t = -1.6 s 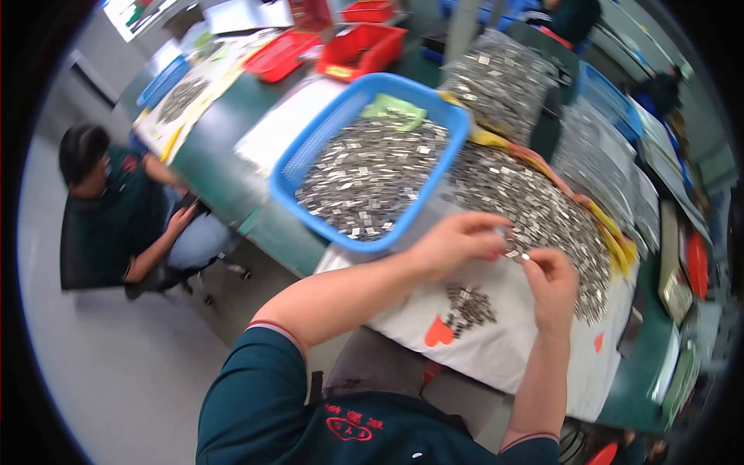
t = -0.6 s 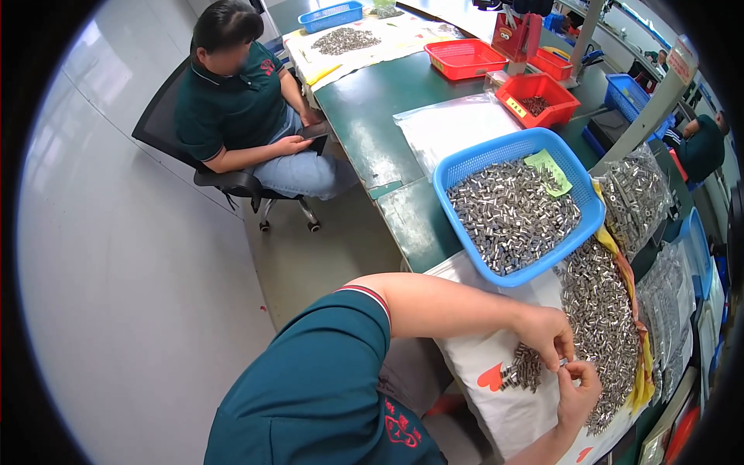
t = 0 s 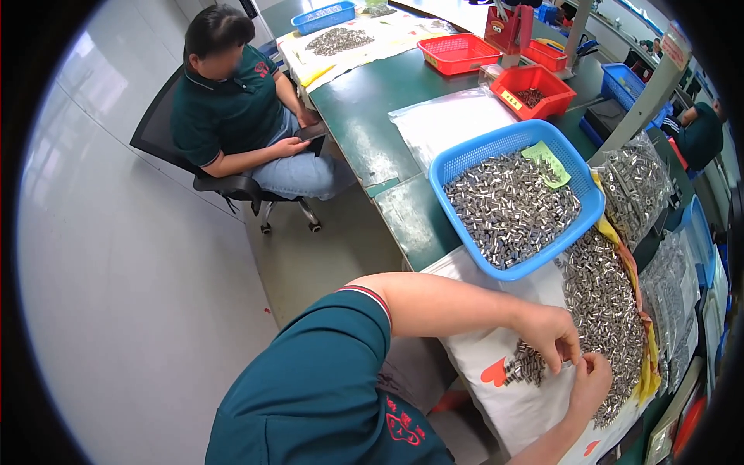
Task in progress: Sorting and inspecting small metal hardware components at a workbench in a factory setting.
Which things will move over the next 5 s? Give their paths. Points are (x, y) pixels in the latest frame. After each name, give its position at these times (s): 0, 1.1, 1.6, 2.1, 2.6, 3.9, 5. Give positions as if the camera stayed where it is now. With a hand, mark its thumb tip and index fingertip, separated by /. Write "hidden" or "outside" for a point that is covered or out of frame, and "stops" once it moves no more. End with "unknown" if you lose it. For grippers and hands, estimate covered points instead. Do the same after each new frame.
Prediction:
silver ring gauge: (566, 365) (557, 374) (581, 347) (579, 345) (560, 348) (567, 338) (549, 363)
left hand: (551, 375)/(569, 364) (543, 384)/(560, 376) (568, 359)/(584, 345) (566, 357)/(582, 340) (552, 359)/(566, 345) (561, 347)/(575, 334) (539, 370)/(556, 360)
right hand: (581, 362)/(586, 361) (577, 365)/(581, 362) (585, 359)/(588, 358) (573, 356)/(578, 353) (564, 356)/(569, 354) (570, 352)/(574, 345) (574, 350)/(579, 347)

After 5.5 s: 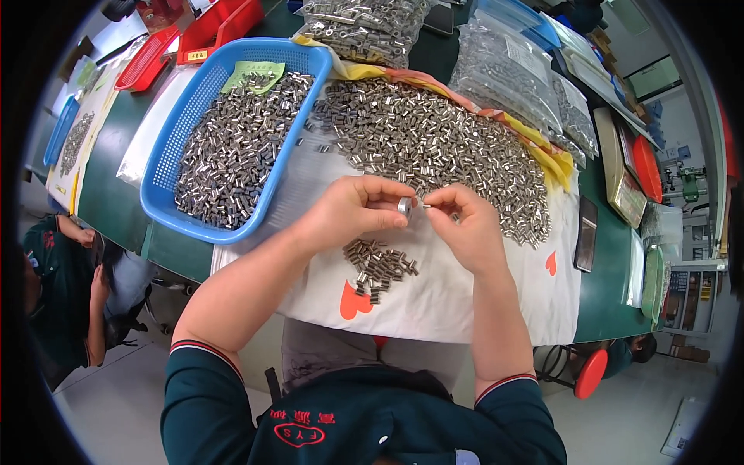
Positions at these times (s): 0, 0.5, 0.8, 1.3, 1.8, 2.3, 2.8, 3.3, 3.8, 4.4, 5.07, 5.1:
silver ring gauge: (403, 206) (405, 208) (406, 221) (410, 236) (404, 207) (401, 206) (413, 244) (408, 231) (402, 207) (405, 214) (403, 229) (402, 227)
left hand: (400, 224)/(413, 197) (402, 222)/(411, 197) (403, 238)/(415, 211) (405, 256)/(419, 232) (398, 222)/(410, 195) (397, 222)/(406, 195) (404, 263)/(419, 236) (404, 249)/(418, 224) (399, 222)/(408, 195) (404, 227)/(412, 204) (401, 250)/(414, 225) (401, 247)/(414, 222)
right hand: (430, 210)/(430, 204) (417, 218)/(419, 207) (424, 224)/(424, 210) (427, 211)/(432, 207) (419, 215)/(418, 207) (414, 218)/(415, 208) (440, 203)/(442, 194) (420, 213)/(423, 209) (418, 216)/(416, 209) (421, 224)/(420, 215) (446, 203)/(447, 203) (446, 204)/(446, 204)

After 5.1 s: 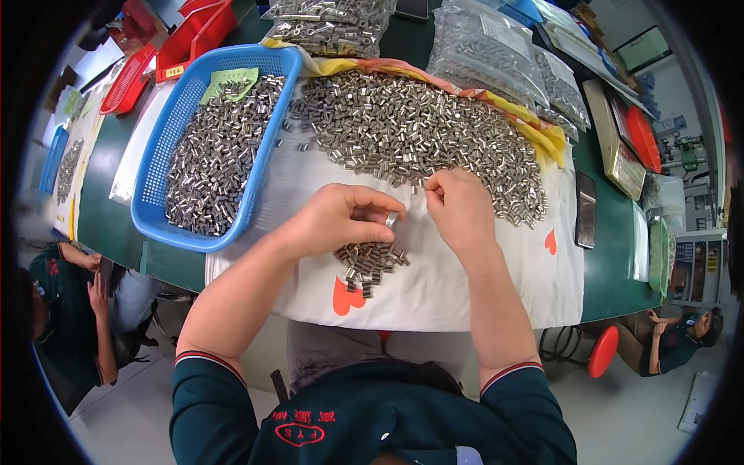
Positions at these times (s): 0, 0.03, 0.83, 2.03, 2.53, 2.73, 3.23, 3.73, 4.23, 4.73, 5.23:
silver ring gauge: (391, 219) (390, 217) (387, 201) (386, 200) (384, 197) (382, 197) (397, 224) (388, 204) (384, 200) (387, 203) (394, 226)
left hand: (390, 241)/(402, 213) (390, 238)/(402, 211) (385, 214)/(392, 188) (387, 215)/(393, 190) (385, 211)/(390, 184) (384, 209)/(388, 183) (393, 240)/(404, 213) (388, 218)/(397, 193) (385, 212)/(391, 187) (388, 218)/(395, 193) (390, 246)/(402, 218)
right hand: (435, 189)/(436, 188) (435, 190)/(435, 190) (404, 210)/(401, 202) (414, 195)/(419, 192) (400, 207)/(400, 201) (399, 205)/(402, 202) (416, 196)/(416, 186) (404, 202)/(406, 196) (402, 207)/(400, 199) (404, 210)/(404, 201) (399, 188)/(397, 179)

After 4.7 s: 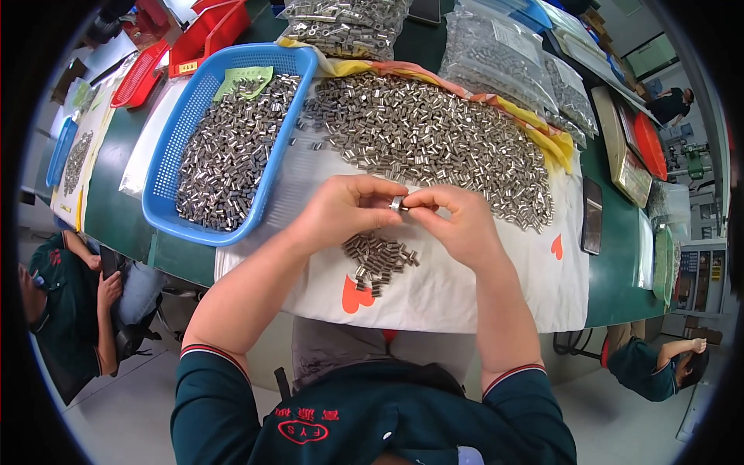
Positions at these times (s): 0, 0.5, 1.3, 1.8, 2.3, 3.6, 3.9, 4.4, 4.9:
silver ring gauge: (396, 205) (403, 228) (395, 203) (396, 211) (403, 229) (394, 200) (398, 204) (407, 225) (399, 212)
left hand: (398, 220)/(405, 195) (398, 247)/(411, 220) (392, 217)/(399, 192) (397, 227)/(404, 201) (400, 248)/(409, 220) (393, 215)/(400, 190) (396, 217)/(398, 193) (399, 242)/(410, 214) (396, 231)/(407, 204)
right hand: (413, 212)/(413, 203) (408, 191)/(406, 181) (409, 212)/(411, 206) (413, 210)/(413, 203) (407, 189)/(411, 183) (410, 209)/(410, 204) (408, 211)/(410, 207) (421, 192)/(421, 182) (416, 197)/(419, 192)

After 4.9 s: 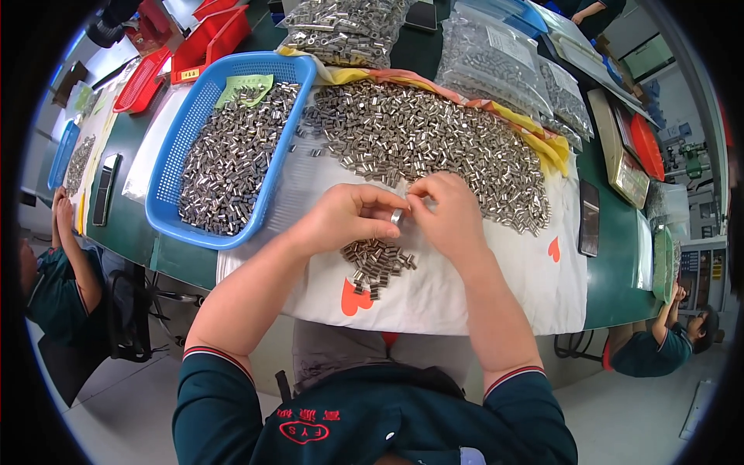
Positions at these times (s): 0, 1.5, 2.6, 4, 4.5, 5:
silver ring gauge: (396, 216) (385, 205) (401, 232) (389, 210) (401, 235) (399, 215)
left hand: (394, 235)/(404, 209) (384, 216)/(388, 192) (396, 247)/(406, 223) (387, 224)/(395, 202) (398, 251)/(407, 226) (397, 230)/(406, 210)
right hand: (414, 201)/(416, 197) (399, 214)/(399, 206) (428, 192)/(429, 189) (406, 219)/(408, 214) (440, 192)/(444, 186) (431, 198)/(435, 197)

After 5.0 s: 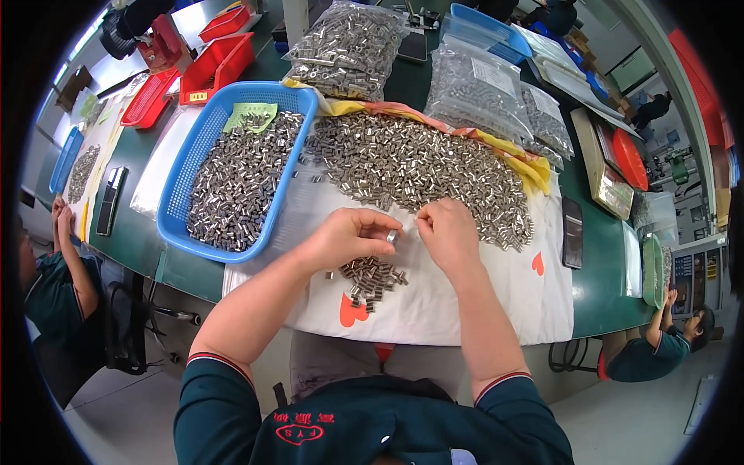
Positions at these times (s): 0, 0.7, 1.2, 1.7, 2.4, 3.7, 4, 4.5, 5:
silver ring gauge: (392, 236) (388, 225) (388, 237) (364, 199) (359, 190) (388, 234) (392, 244) (387, 227) (387, 225)
left hand: (390, 250)/(399, 231) (388, 237)/(390, 215) (385, 244)/(393, 226) (353, 197)/(364, 186) (345, 185)/(354, 177) (386, 244)/(392, 222) (392, 259)/(397, 238) (388, 241)/(391, 219) (389, 237)/(391, 217)
right hand: (421, 220)/(425, 220) (399, 232)/(401, 227) (401, 239)/(403, 233) (401, 228)/(401, 225) (401, 224)/(401, 223) (412, 212)/(413, 208) (407, 215)/(408, 213) (405, 231)/(404, 225) (400, 232)/(403, 226)

